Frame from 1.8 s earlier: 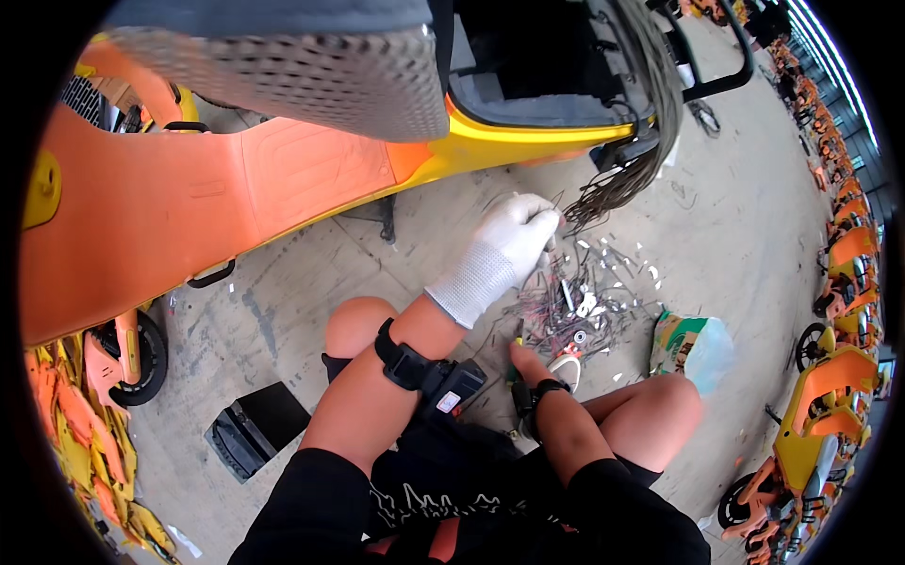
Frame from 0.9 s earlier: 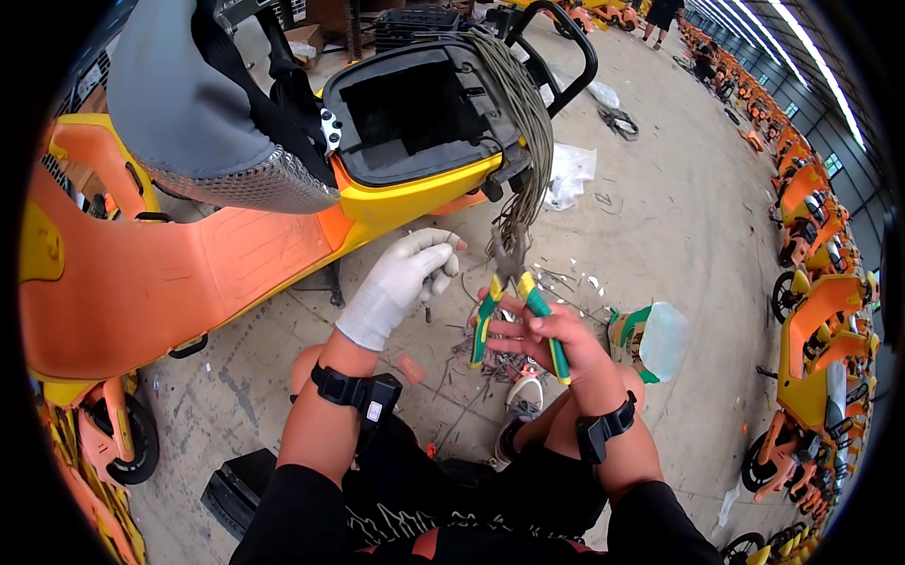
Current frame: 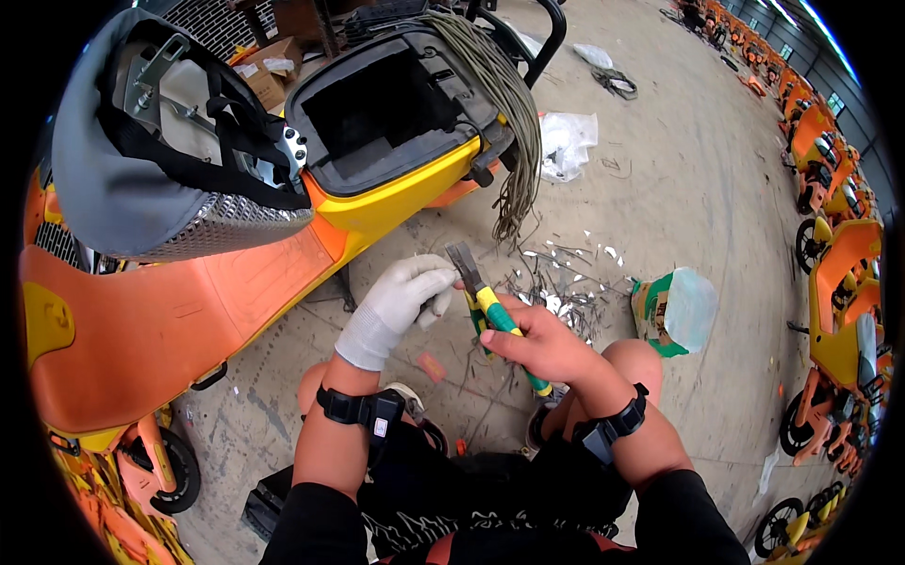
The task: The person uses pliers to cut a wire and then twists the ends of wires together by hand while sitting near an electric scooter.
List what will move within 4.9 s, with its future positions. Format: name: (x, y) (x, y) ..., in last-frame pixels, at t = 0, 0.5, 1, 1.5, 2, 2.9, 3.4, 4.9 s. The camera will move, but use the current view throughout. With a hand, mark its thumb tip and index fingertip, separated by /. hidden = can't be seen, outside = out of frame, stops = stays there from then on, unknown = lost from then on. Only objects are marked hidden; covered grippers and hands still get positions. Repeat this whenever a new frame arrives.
green and yellow pliers: (486, 304) (493, 303) (494, 305) (501, 304) (500, 308) (504, 311) (533, 354) (481, 392)
thin wire: (455, 271) (457, 270) (456, 267) (461, 262) (458, 259) (435, 231) hidden (475, 278)
left hand: (450, 272)/(458, 288) (451, 273)/(460, 289) (450, 272)/(461, 286) (453, 268)/(464, 281) (445, 265)/(457, 278) (424, 240)/(441, 247) (429, 229)/(445, 237) (470, 294)/(474, 302)
right hand: (485, 342)/(507, 352) (480, 339)/(498, 344) (482, 342)/(499, 342) (498, 330)/(486, 343) (506, 322)/(486, 344) (524, 331)/(511, 335) (516, 372)/(525, 366) (497, 281)/(487, 261)

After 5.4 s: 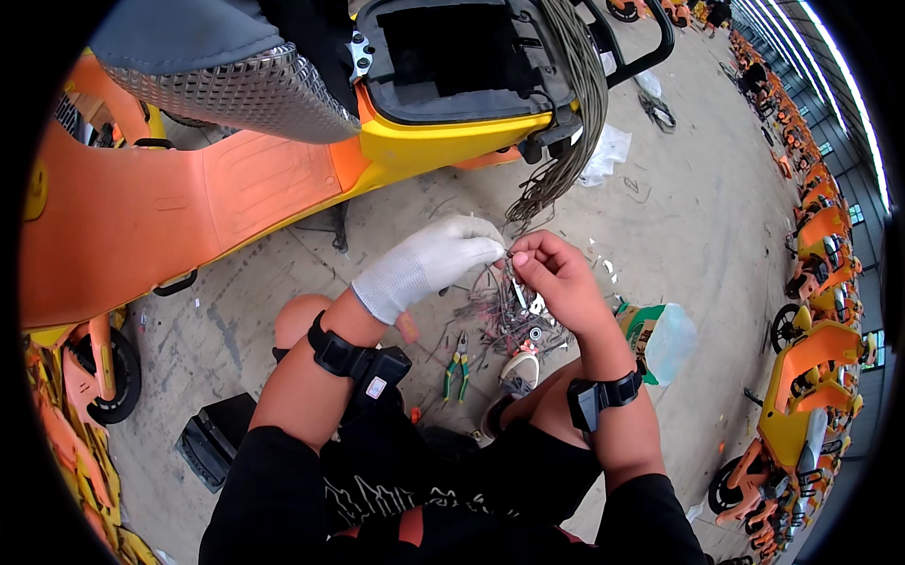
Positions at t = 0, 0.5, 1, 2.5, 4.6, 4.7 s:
thin wire: (506, 254) (522, 262) (501, 232) (530, 266) (544, 297) (545, 298)
left hand: (499, 251)/(499, 261) (512, 253)/(510, 252) (460, 199)/(455, 200) (540, 253)/(535, 259) (520, 298)/(524, 308) (523, 299)/(527, 310)
right hand: (517, 255)/(509, 253) (533, 273)/(528, 271) (553, 277)/(548, 283) (541, 273)/(530, 273) (609, 234)/(604, 256) (607, 234)/(603, 256)

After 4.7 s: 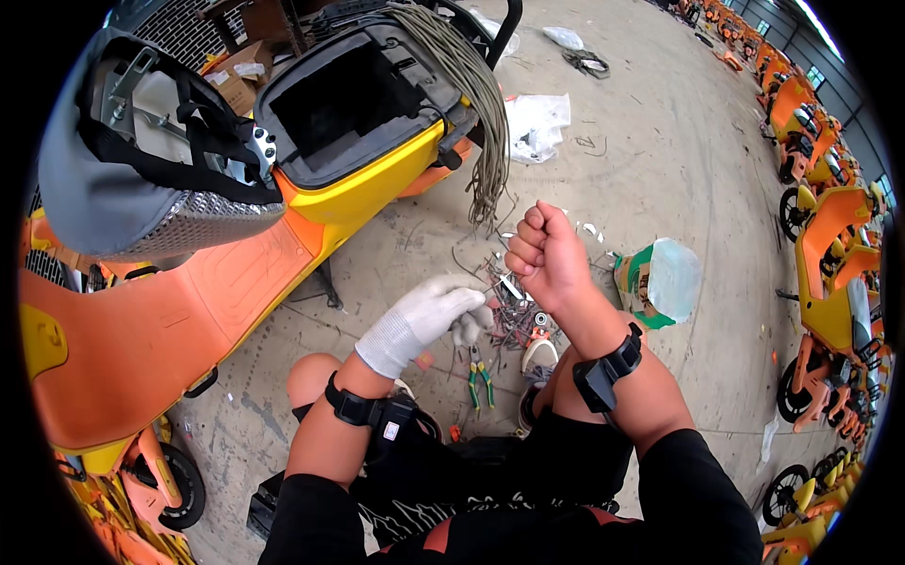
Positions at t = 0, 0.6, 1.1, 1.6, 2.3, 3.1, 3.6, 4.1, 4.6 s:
thin wire: (499, 287) (497, 292) (504, 291) (495, 294) (509, 295) (506, 295) (515, 285) (526, 283) (546, 276)
left hand: (478, 296)/(489, 304) (478, 298)/(488, 310) (489, 298)/(502, 315) (479, 297)/(485, 315) (484, 304)/(488, 327) (486, 305)/(489, 325) (483, 305)/(485, 327) (471, 313)/(474, 334) (456, 323)/(459, 344)
right hand: (537, 204)/(539, 227) (522, 211)/(526, 240) (517, 212)/(522, 241) (519, 218)/(532, 245) (535, 208)/(547, 234) (535, 216)/(545, 241) (558, 201)/(571, 228) (603, 185)/(611, 210) (653, 184)/(656, 203)

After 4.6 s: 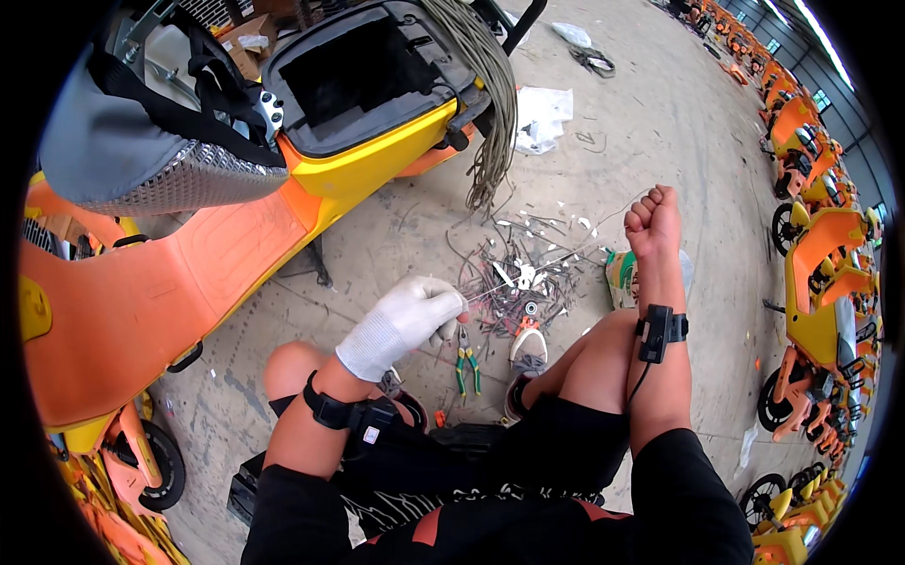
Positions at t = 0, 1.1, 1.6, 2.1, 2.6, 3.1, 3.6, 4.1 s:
thin wire: (549, 263) (523, 262) (556, 245) (506, 258) (486, 249) (456, 213) (444, 225) (448, 224)
left hand: (457, 303)/(459, 325) (435, 234)/(439, 238) (403, 239)/(409, 209) (497, 272)/(498, 227) (438, 244)/(438, 252) (326, 195)/(336, 204) (298, 193)/(309, 200) (298, 194)/(303, 202)
right hand: (657, 183)/(659, 202) (619, 177)/(621, 200) (589, 177)/(595, 202) (515, 252)/(545, 272) (529, 247)/(542, 271) (580, 239)/(585, 260) (579, 264)/(581, 275) (593, 251)/(598, 262)

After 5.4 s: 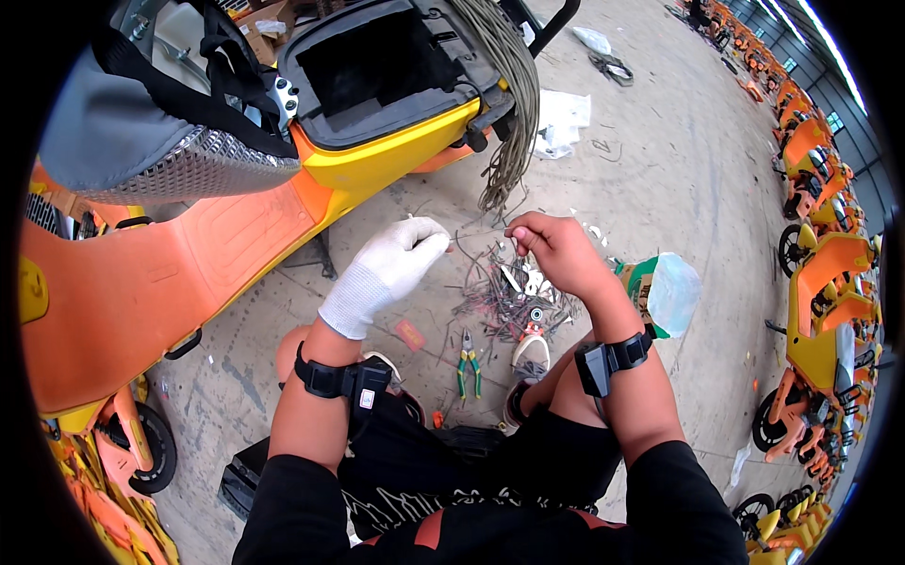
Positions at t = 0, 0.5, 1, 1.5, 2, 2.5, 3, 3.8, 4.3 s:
green and yellow pliers: (468, 363) (468, 363) (468, 363) (482, 334) (499, 300) (505, 253) (484, 265) stops
thin wire: (481, 234) (443, 222) hidden hidden hidden hidden (426, 204) (439, 223) (440, 217)
left hand: (444, 241)/(443, 249) (434, 222)/(439, 232) (436, 198)/(447, 200) (430, 189)/(447, 199) (415, 199)/(428, 207) (405, 202)/(419, 214) (403, 209)/(417, 221) (432, 231)/(438, 249) (438, 236)/(441, 252)
right hand: (515, 232)/(513, 233) (519, 243)/(526, 237) (476, 351)/(490, 351) (463, 377)/(478, 374) (503, 287)/(516, 294) (542, 264)/(523, 270) (482, 315)/(475, 317) (480, 329)/(474, 321) (485, 333)/(475, 321)

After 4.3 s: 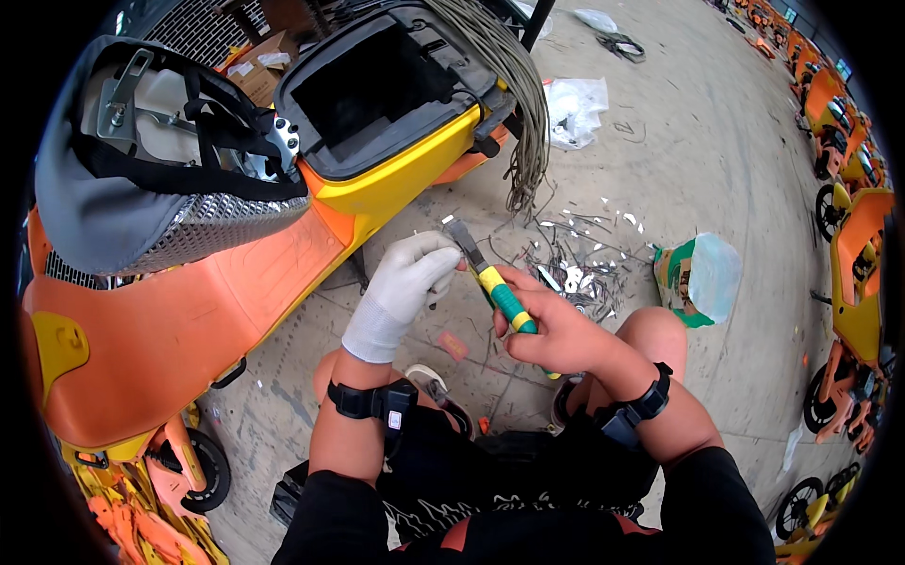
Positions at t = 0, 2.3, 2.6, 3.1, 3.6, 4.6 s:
green and yellow pliers: (491, 281) (513, 286) (511, 283) (498, 347) (524, 356) (502, 378)
left hand: (453, 254)/(459, 269) (458, 242)/(467, 254) (459, 242)/(468, 250) (394, 206)/(409, 212) (427, 193)/(442, 199) (455, 252)/(460, 252)
right hand: (512, 345)/(500, 335) (538, 330)/(525, 338) (535, 322)/(520, 328) (531, 359)/(540, 360) (525, 365)/(538, 359) (495, 250)/(493, 223)

